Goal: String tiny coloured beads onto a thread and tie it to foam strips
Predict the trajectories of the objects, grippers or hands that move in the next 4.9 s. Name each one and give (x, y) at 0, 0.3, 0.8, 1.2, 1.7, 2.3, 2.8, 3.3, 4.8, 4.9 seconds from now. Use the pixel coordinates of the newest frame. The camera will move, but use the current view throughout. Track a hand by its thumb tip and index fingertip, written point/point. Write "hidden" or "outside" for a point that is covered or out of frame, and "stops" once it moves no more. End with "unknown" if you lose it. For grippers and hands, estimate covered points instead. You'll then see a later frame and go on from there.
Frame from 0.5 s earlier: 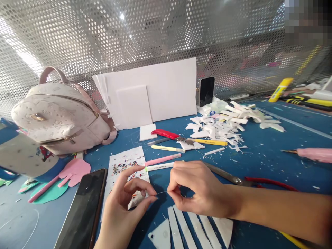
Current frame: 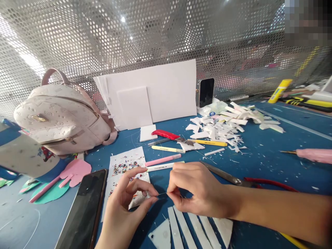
thin clear thread: (163, 194) (164, 201) (164, 205) (165, 196) (160, 190) (160, 191) stops
tiny bead: (158, 196) (163, 201) hidden hidden hidden hidden hidden hidden hidden hidden
left hand: (153, 193)/(145, 171) (158, 198)/(155, 180) (160, 200)/(159, 189) (169, 225)/(180, 232) (134, 179)/(139, 179) (122, 168)/(124, 170) (122, 167)/(125, 170) stops
right hand: (173, 191)/(177, 195) (170, 197)/(171, 200) (168, 201)/(169, 204) (167, 185)/(169, 189) (166, 181)/(167, 184) (167, 180)/(169, 184) stops

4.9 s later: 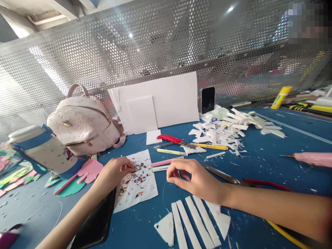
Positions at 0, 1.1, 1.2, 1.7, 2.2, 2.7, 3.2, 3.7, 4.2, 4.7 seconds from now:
thin clear thread: (164, 188) (164, 187) (164, 187) (164, 187) (164, 181) (167, 180) (168, 179) (168, 181) stops
tiny bead: hidden hidden hidden hidden (153, 183) (162, 192) (162, 193) (163, 192) (159, 188) (158, 185)
left hand: (133, 168)/(134, 171) (150, 181)/(151, 187) (149, 181)/(152, 186) (148, 182)/(150, 187) (150, 181)/(151, 185) (160, 191)/(155, 177) (160, 190)/(154, 175) (161, 190)/(153, 174) (157, 185)/(150, 173) (156, 184)/(151, 174)
right hand: (170, 179)/(171, 183) (170, 178)/(170, 181) (169, 178)/(170, 181) (170, 178)/(170, 181) (172, 173)/(173, 175) (177, 176)/(178, 177) (179, 177)/(179, 179) (177, 178)/(178, 182) (177, 179)/(177, 182) (176, 180)/(176, 185)

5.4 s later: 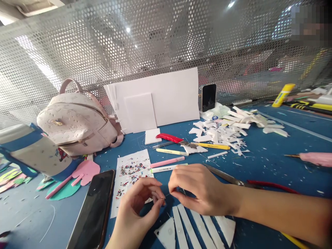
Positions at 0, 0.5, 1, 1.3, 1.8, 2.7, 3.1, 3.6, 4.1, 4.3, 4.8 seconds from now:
thin clear thread: (169, 194) (168, 205) (166, 192) (165, 188) (166, 196) (174, 183) (177, 191) (178, 190) (179, 191) (178, 189) (169, 178)
tiny bead: (164, 199) (164, 197) (163, 195) (160, 189) hidden hidden hidden hidden hidden hidden hidden
tiny bead: hidden hidden hidden hidden hidden hidden hidden hidden hidden (152, 179) (160, 194)
left hand: (163, 195)/(160, 186) (167, 202)/(159, 181) (161, 192)/(156, 178) (158, 187)/(155, 177) (161, 191)/(158, 178) (143, 185)/(142, 177) (149, 182)/(152, 179) (149, 183)/(153, 186) (149, 179)/(151, 183) (151, 180)/(151, 184) (156, 192)/(153, 183)
right hand: (175, 191)/(174, 194) (172, 204)/(170, 204) (172, 189)/(171, 192) (172, 185)/(172, 189) (170, 194)/(168, 192) (174, 175)/(173, 175) (173, 174)/(172, 174) (173, 173)/(172, 174) (173, 174)/(172, 175) (174, 173)/(173, 174) (177, 174)/(176, 174)

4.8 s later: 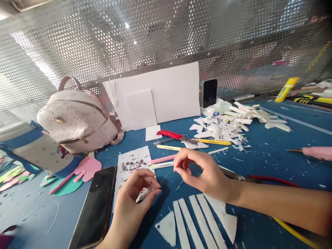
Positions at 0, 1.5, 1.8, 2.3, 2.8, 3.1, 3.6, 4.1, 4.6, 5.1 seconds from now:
thin clear thread: (170, 174) (169, 175) (169, 176) (169, 179) (168, 184) (168, 187) (167, 193) (169, 194) (181, 175) (166, 184)
left hand: (157, 188)/(154, 178) (158, 188)/(154, 174) (158, 187)/(154, 173) (159, 187)/(157, 177) (161, 187)/(158, 176) (162, 189)/(163, 183) (163, 192)/(164, 183) (165, 194)/(161, 179) (161, 190)/(170, 196) (149, 180)/(155, 179)
right hand: (178, 169)/(177, 170) (179, 170)/(177, 171) (178, 173)/(176, 175) (177, 175)/(176, 179) (174, 182)/(172, 186) (174, 184)/(171, 188) (170, 192)/(167, 191) (172, 190)/(171, 191) (177, 177)/(172, 175) (171, 180)/(171, 183)

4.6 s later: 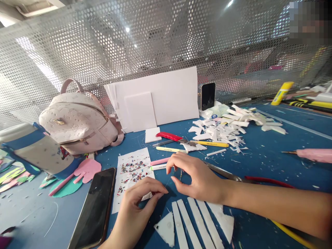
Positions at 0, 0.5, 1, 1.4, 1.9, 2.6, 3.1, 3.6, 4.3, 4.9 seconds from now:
thin clear thread: (179, 176) (165, 185) (164, 184) (164, 184) (165, 183) (165, 186) (165, 187) (166, 189) (168, 198) (171, 178)
left hand: (160, 191)/(168, 196) (148, 181)/(154, 180) (149, 183)/(156, 178) (147, 181)/(155, 173) (159, 189)/(158, 176) (159, 188)/(157, 176) (159, 189)/(157, 177) (160, 189)/(158, 178) (165, 196)/(159, 177) (150, 185)/(152, 183)
right hand: (175, 178)/(171, 176) (170, 181)/(170, 184) (170, 178)/(170, 182) (169, 179)/(170, 183) (172, 180)/(172, 183) (173, 183)/(174, 187) (173, 183)/(174, 186) (174, 187)/(173, 189) (171, 195)/(169, 196) (174, 179)/(170, 180)

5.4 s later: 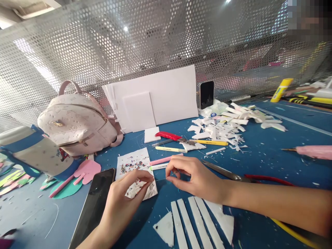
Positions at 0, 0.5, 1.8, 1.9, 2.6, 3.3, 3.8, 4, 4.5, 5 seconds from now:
thin clear thread: (164, 180) (164, 179) (166, 187) (167, 188) (167, 187) (167, 187) (166, 186) (165, 185) (166, 185) (167, 180)
left hand: (147, 180)/(151, 180) (149, 182)/(152, 187) (157, 187)/(152, 179) (157, 188)/(153, 180) (153, 189)/(148, 179) (153, 188)/(147, 180) (152, 187)/(147, 181) (152, 187)/(148, 181) (152, 187)/(147, 180) (149, 183)/(158, 179)
right hand: (169, 178)/(170, 179) (171, 176)/(171, 179) (177, 185)/(178, 187) (178, 186)/(179, 187) (179, 183)/(181, 186) (180, 183)/(181, 187) (179, 184)/(180, 186) (178, 184)/(179, 185) (179, 183)/(180, 185) (180, 180)/(181, 182)

